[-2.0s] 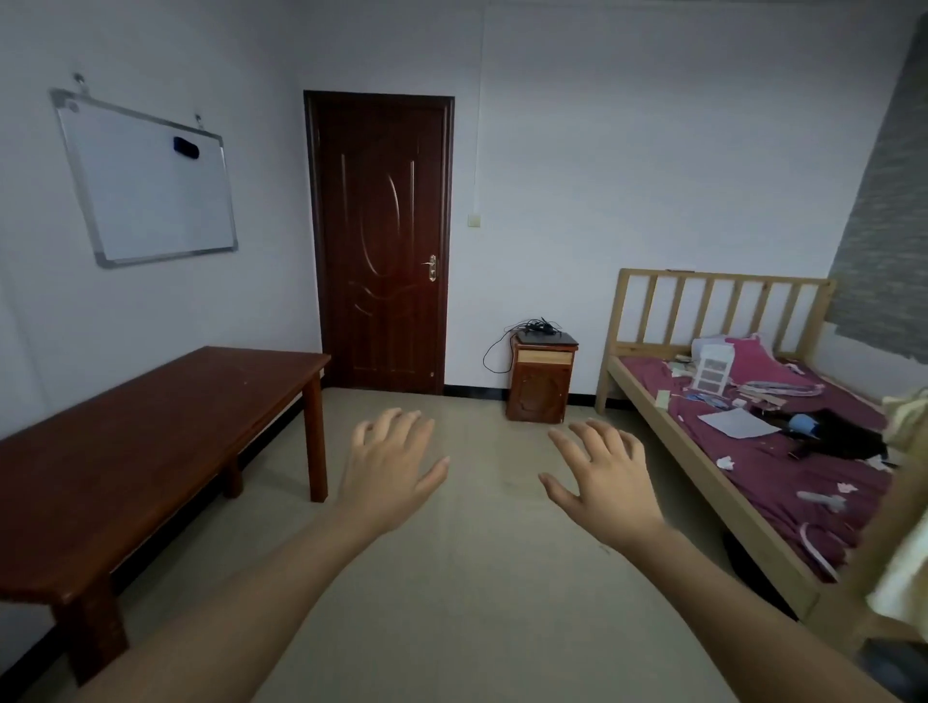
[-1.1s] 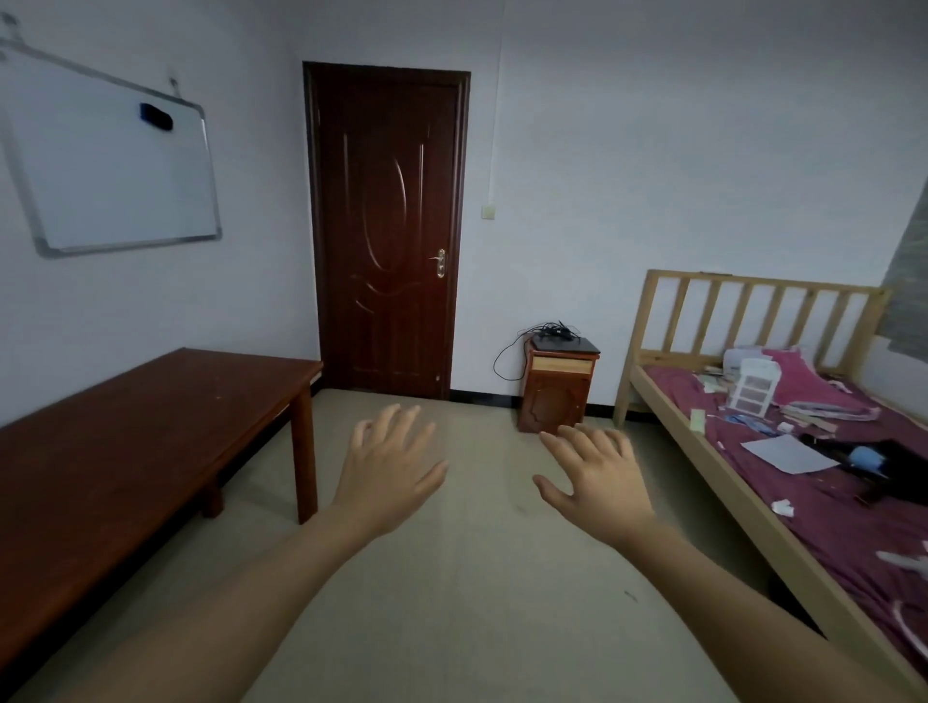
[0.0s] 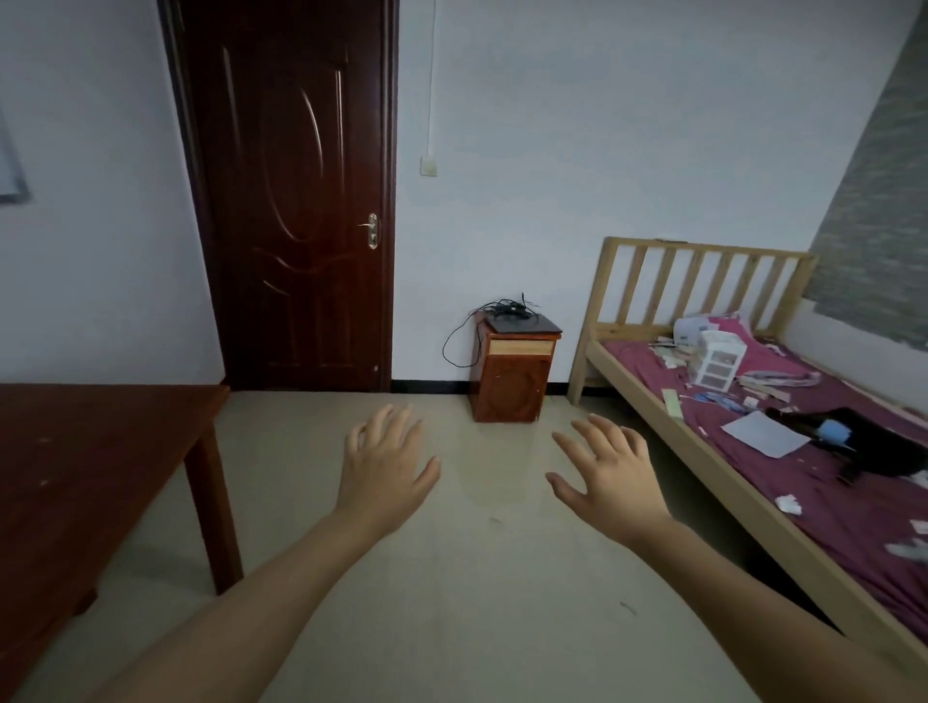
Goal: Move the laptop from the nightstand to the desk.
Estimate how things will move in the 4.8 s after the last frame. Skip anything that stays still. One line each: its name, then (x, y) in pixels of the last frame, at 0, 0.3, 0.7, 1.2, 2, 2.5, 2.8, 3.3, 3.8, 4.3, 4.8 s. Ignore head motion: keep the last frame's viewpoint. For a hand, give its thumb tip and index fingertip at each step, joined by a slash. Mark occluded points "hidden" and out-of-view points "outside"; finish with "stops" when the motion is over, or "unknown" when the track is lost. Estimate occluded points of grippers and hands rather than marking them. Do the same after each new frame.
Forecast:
left hand: (429, 458)/(411, 442) (454, 390)/(439, 384) (455, 353)/(443, 350) (477, 309)/(469, 310) (561, 306)/(550, 309) (558, 295)/(549, 299) (565, 296)/(557, 302) (581, 287)/(570, 292) (548, 298)/(539, 300) (528, 306)/(522, 306) (521, 314)/(514, 317)
right hand: (550, 479)/(562, 450) (543, 406)/(551, 389) (528, 365)/(535, 356) (539, 322)/(546, 315) (611, 312)/(612, 310) (602, 299)/(601, 296) (609, 293)/(608, 295) (613, 292)/(610, 286) (581, 295)/(576, 291) (558, 302)/(557, 305) (547, 310)/(547, 318)

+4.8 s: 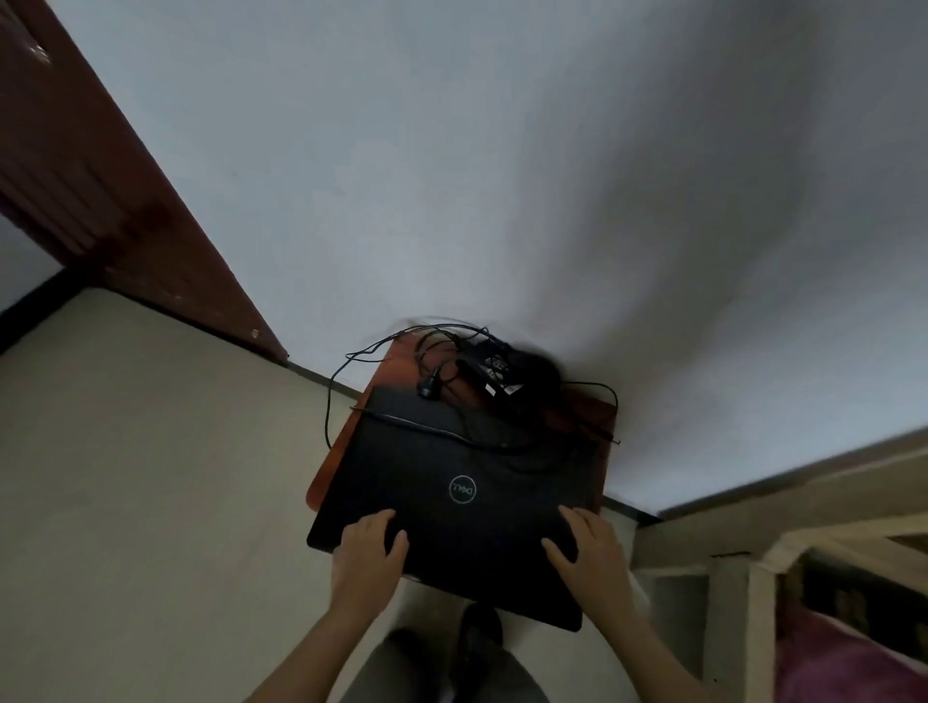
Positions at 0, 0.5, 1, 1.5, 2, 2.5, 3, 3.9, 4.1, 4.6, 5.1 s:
black Dell laptop: (461, 494) (461, 494) (460, 494) (459, 527) (460, 543) (464, 547) (492, 564) (411, 322) (347, 330) (221, 612) outside
left hand: (399, 526)/(387, 504) (378, 512)/(355, 475) (382, 513)/(342, 469) (385, 539)/(333, 482) (363, 524)/(333, 511) (369, 524)/(340, 502) (371, 544)/(335, 518) (214, 315)/(164, 254) (149, 363)/(74, 316) outside unknown
right hand: (543, 537)/(558, 521) (537, 555)/(569, 525) (539, 544)/(587, 521) (539, 576)/(593, 550) (557, 570)/(578, 583) (565, 569)/(584, 594) (622, 582)/(641, 608) (596, 334)/(666, 314) (508, 308)/(559, 278) (342, 418)/(360, 366) outside

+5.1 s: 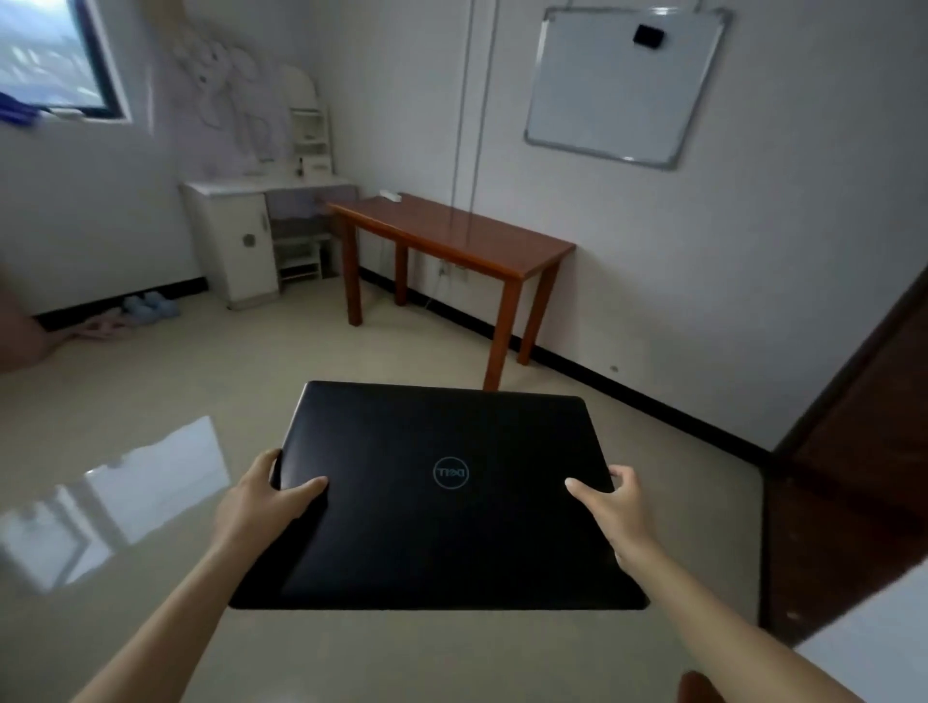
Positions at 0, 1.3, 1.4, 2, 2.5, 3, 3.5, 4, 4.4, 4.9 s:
black Dell laptop: (450, 484) (313, 349) (289, 341) (208, 285) (236, 245) (256, 231) (281, 212) (318, 206) (325, 202) (347, 199)
left hand: (328, 480)/(290, 454) (221, 359)/(190, 358) (196, 350)/(168, 349) (120, 275)/(104, 271) (169, 234)/(154, 232) (202, 221)/(192, 218) (243, 202)/(238, 200) (284, 196)/(279, 195) (296, 191)/(292, 193) (327, 189)/(327, 193)
right hand: (566, 481)/(597, 471) (392, 331)/(412, 323) (368, 324)/(388, 315) (288, 284)/(311, 281) (299, 246)/(321, 247) (308, 231)/(325, 231) (322, 214)/(336, 215) (353, 210)/(366, 213) (358, 206)/(369, 207) (374, 200)/(380, 207)

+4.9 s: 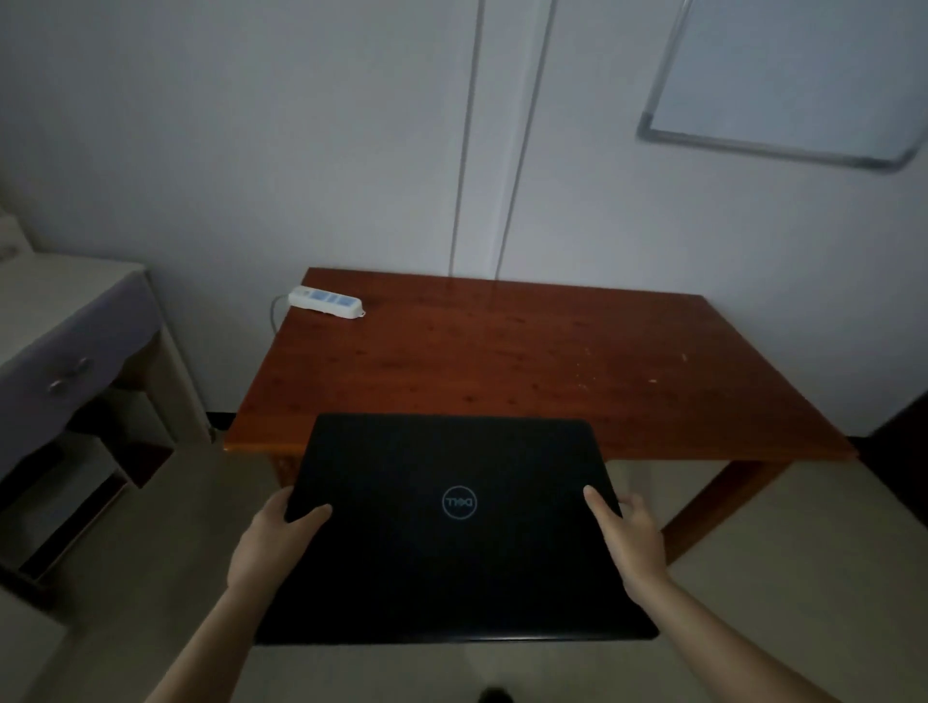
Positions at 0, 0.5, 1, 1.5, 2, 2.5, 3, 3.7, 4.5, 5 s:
black Dell laptop: (458, 515) (552, 429) (556, 393) (533, 343) (527, 336) stops
left hand: (330, 505)/(304, 492) (455, 405)/(430, 401) (473, 381)/(448, 384) (461, 332)/(440, 334) (468, 331)/(440, 333) (480, 338)/(441, 330) (480, 338)/(440, 332) (477, 329)/(440, 319) (489, 271)/(467, 244) (579, 304)/(579, 271)
right hand: (586, 487)/(602, 496) (663, 413)/(659, 432) (645, 372)/(645, 390) (610, 327)/(613, 343) (596, 320)/(602, 333) (573, 333)/(598, 339) (574, 338)/(602, 343) (576, 331)/(601, 319) (580, 282)/(593, 262) (656, 363)/(700, 338)

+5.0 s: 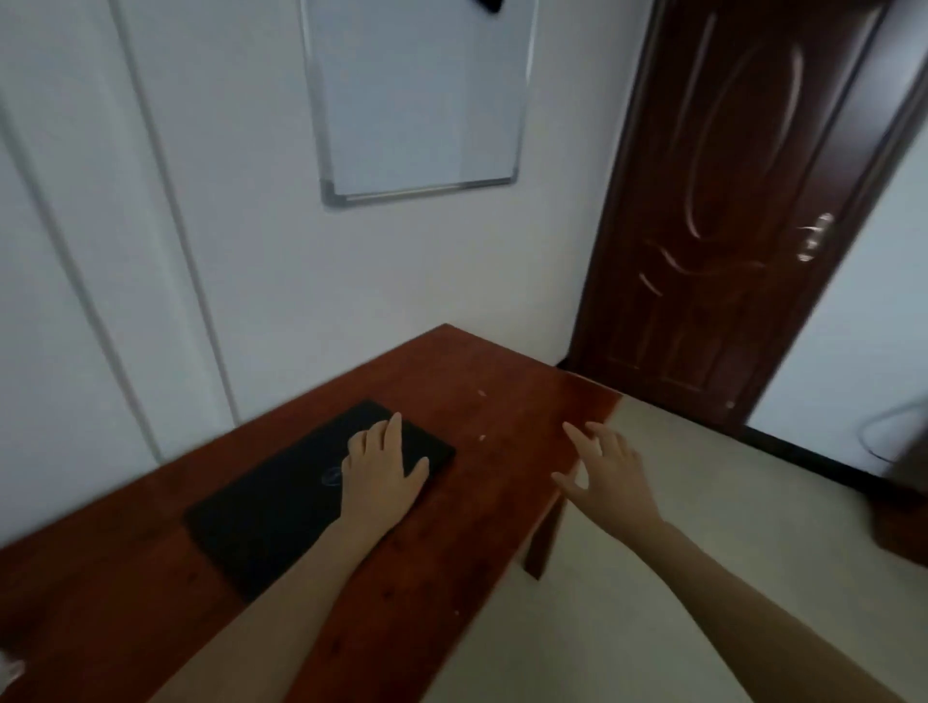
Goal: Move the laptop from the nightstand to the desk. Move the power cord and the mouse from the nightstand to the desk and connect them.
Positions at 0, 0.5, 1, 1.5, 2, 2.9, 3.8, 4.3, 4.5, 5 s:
left hand: (426, 449)/(395, 405) (835, 630)/(785, 532) outside outside outside outside outside outside outside outside
right hand: (550, 469)/(564, 417) outside outside outside outside outside outside outside outside outside

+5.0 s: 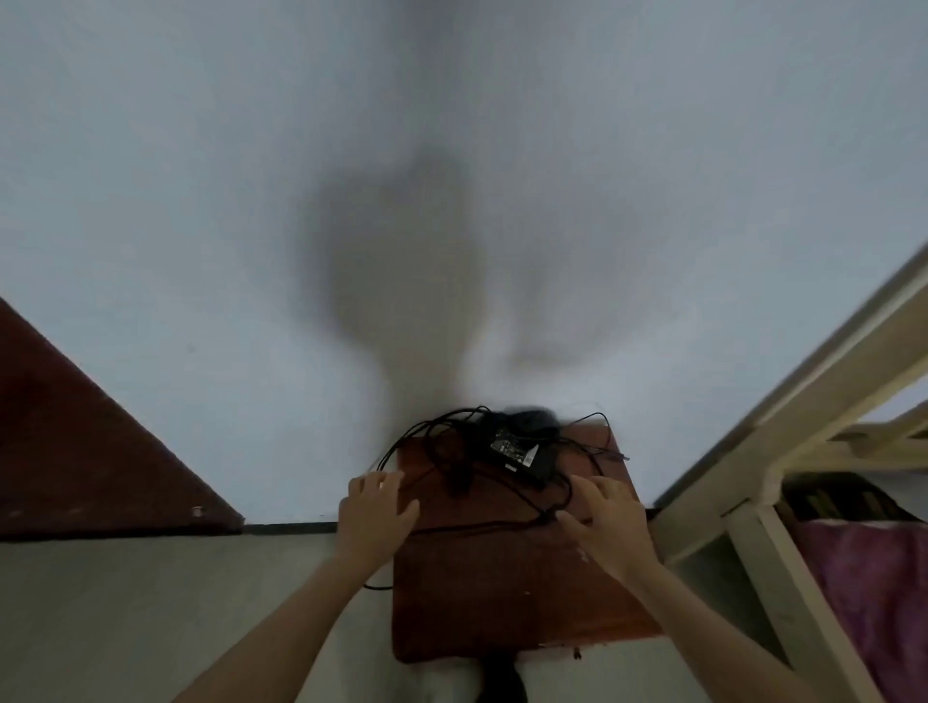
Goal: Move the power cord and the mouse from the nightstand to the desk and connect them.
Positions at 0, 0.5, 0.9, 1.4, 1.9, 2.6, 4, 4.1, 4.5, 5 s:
black power adapter, cords and mouse bundle: (510, 449) (510, 449) (510, 449) (505, 447) (507, 479) (508, 488) (405, 474) (389, 457) (353, 439) (274, 439)
left hand: (419, 499)/(401, 470) (448, 474)/(437, 463) (460, 450)/(460, 409) (465, 442)/(461, 414) (449, 503)/(449, 481) (450, 502)/(450, 500) (344, 457)/(360, 446) (332, 442)/(349, 430) (298, 435)/(317, 421) (215, 438)/(239, 413)
right hand: (554, 513)/(567, 485) (536, 459)/(544, 457) (513, 471)/(530, 416) (520, 491)/(529, 430) (540, 530)/(526, 461) (538, 509)/(529, 449) (518, 512)/(512, 482) (503, 509)/(502, 480) (456, 441)/(465, 436) (401, 407)/(414, 402)

